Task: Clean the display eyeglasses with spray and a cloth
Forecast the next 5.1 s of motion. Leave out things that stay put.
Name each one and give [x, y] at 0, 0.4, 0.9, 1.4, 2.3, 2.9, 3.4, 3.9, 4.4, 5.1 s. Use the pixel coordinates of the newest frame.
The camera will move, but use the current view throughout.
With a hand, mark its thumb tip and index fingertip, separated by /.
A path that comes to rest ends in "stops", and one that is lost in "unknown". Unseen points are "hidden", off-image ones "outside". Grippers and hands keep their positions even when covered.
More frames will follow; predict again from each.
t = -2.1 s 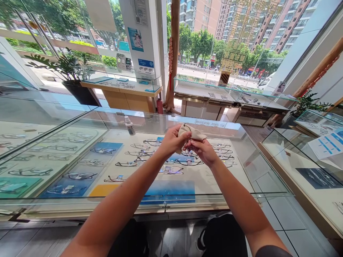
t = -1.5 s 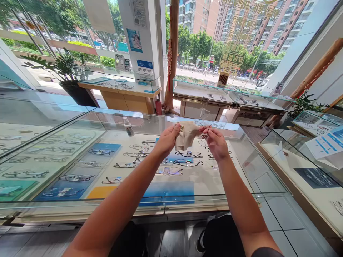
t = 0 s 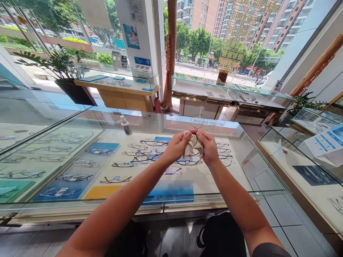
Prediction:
beige cleaning cloth: [192, 146] [192, 146] [195, 145] [196, 144] [190, 147] [191, 147] [189, 141] [164, 155] [173, 175] [73, 168]
dark-rimmed eyeglasses: [196, 131] [196, 133] [197, 131] [197, 131] [196, 130] [195, 130] [202, 129] [191, 142] [192, 147] [190, 149]
left hand: [193, 132]/[197, 136] [197, 135]/[197, 134] [198, 137]/[199, 135] [197, 137]/[199, 138] [196, 135]/[196, 135] [196, 138]/[197, 136] [185, 125]/[188, 133] [162, 152]/[171, 140] [175, 184]/[181, 158] [80, 140]/[87, 144]
right hand: [196, 133]/[192, 132] [195, 133]/[194, 134] [197, 131]/[195, 132] [198, 131]/[195, 132] [195, 133]/[192, 133] [195, 132]/[192, 132] [203, 128]/[200, 129] [189, 142]/[187, 144] [188, 146]/[186, 149] [194, 149]/[190, 153]

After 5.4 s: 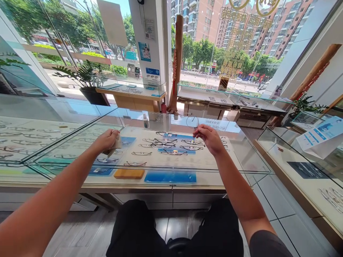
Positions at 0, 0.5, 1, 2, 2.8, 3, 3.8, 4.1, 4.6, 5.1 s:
dark-rimmed eyeglasses: [195, 128] [196, 127] [201, 113] [192, 92] stops
left hand: [123, 128]/[118, 134] [174, 124]/[174, 112] [196, 117]/[194, 102] [188, 97]/[180, 85] [187, 96]/[180, 87] [188, 96]/[181, 86] [188, 97]/[183, 88] stops
right hand: [199, 128]/[197, 132] [198, 124]/[197, 128] [202, 111]/[203, 116] [198, 100]/[205, 89] [200, 99]/[205, 90] [201, 99]/[205, 90] [201, 98]/[205, 88] [201, 98]/[205, 88] [201, 99]/[205, 90] [202, 101]/[204, 92]

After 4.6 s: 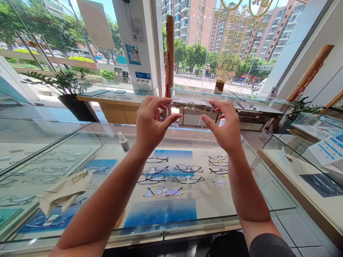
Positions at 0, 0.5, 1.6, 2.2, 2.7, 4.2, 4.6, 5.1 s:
dark-rimmed eyeglasses: [191, 108] [191, 107] [191, 108] [190, 107] [188, 105] [187, 108] [188, 107] [191, 117]
left hand: [183, 116]/[173, 103] [184, 117]/[173, 100] [184, 117]/[171, 99] [184, 116]/[172, 100] [180, 114]/[170, 99] [182, 113]/[174, 96] [181, 114]/[174, 98] [185, 121]/[183, 104]
right hand: [203, 116]/[207, 102] [203, 117]/[206, 104] [202, 118]/[206, 105] [202, 117]/[206, 105] [209, 111]/[209, 104] [210, 110]/[206, 110] [212, 109]/[208, 108] [202, 118]/[200, 117]

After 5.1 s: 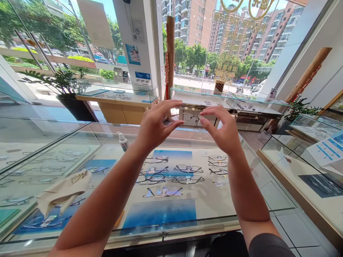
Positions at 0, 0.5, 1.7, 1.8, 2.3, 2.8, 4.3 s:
dark-rimmed eyeglasses: [191, 117] [193, 123] [189, 117] [188, 129] hidden hidden [173, 146]
left hand: [185, 122]/[184, 104] [190, 128]/[189, 108] [193, 122]/[190, 127] [191, 125]/[189, 129] [191, 150]/[190, 152] [189, 158]/[188, 160] [174, 148]/[170, 148]
right hand: [202, 119]/[201, 117] [199, 124]/[199, 126] [190, 127]/[189, 129] [192, 129]/[196, 135] [210, 132]/[223, 145] [206, 134]/[220, 146] [196, 140]/[201, 148]

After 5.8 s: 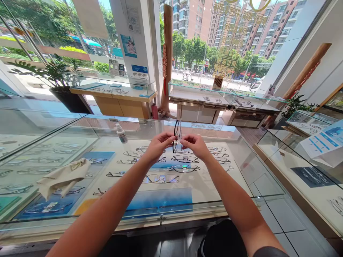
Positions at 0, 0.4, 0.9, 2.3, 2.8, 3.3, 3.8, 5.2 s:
dark-rimmed eyeglasses: [176, 136] [173, 135] [169, 137] [179, 136] [180, 137] [173, 133] [164, 128] [180, 134]
left hand: [177, 137]/[175, 138] [172, 136]/[172, 137] [169, 139]/[168, 140] [176, 138]/[175, 137] [179, 140]/[176, 139] [174, 135]/[172, 135] [166, 130]/[163, 131] [180, 142]/[178, 141]
right hand: [179, 142]/[182, 143] [192, 133]/[194, 135] [194, 136]/[195, 139] [186, 137]/[187, 139] [185, 138]/[188, 140] [189, 138]/[191, 139] [188, 137]/[190, 138] [175, 147]/[176, 140]

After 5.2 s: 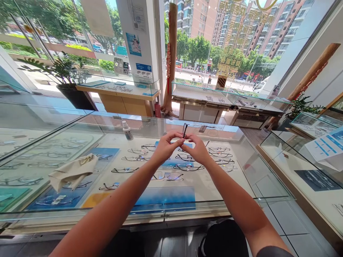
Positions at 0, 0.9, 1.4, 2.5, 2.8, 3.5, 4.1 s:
dark-rimmed eyeglasses: [185, 133] [194, 133] [192, 132] [182, 142] [191, 132] stops
small spray bottle: [127, 131] [128, 129] [150, 126] [169, 141] [176, 140] [149, 123] [125, 127]
left hand: [185, 140]/[183, 140] [136, 133]/[127, 126] [151, 120]/[153, 123] [174, 129]/[174, 142] [180, 134]/[176, 147] [154, 120]/[155, 126] [133, 134]/[127, 128]
right hand: [180, 145]/[181, 139] [188, 137]/[187, 134] [189, 136]/[185, 134] [184, 142]/[175, 146] [193, 133]/[183, 135] [195, 131]/[185, 133] [195, 131]/[186, 133]

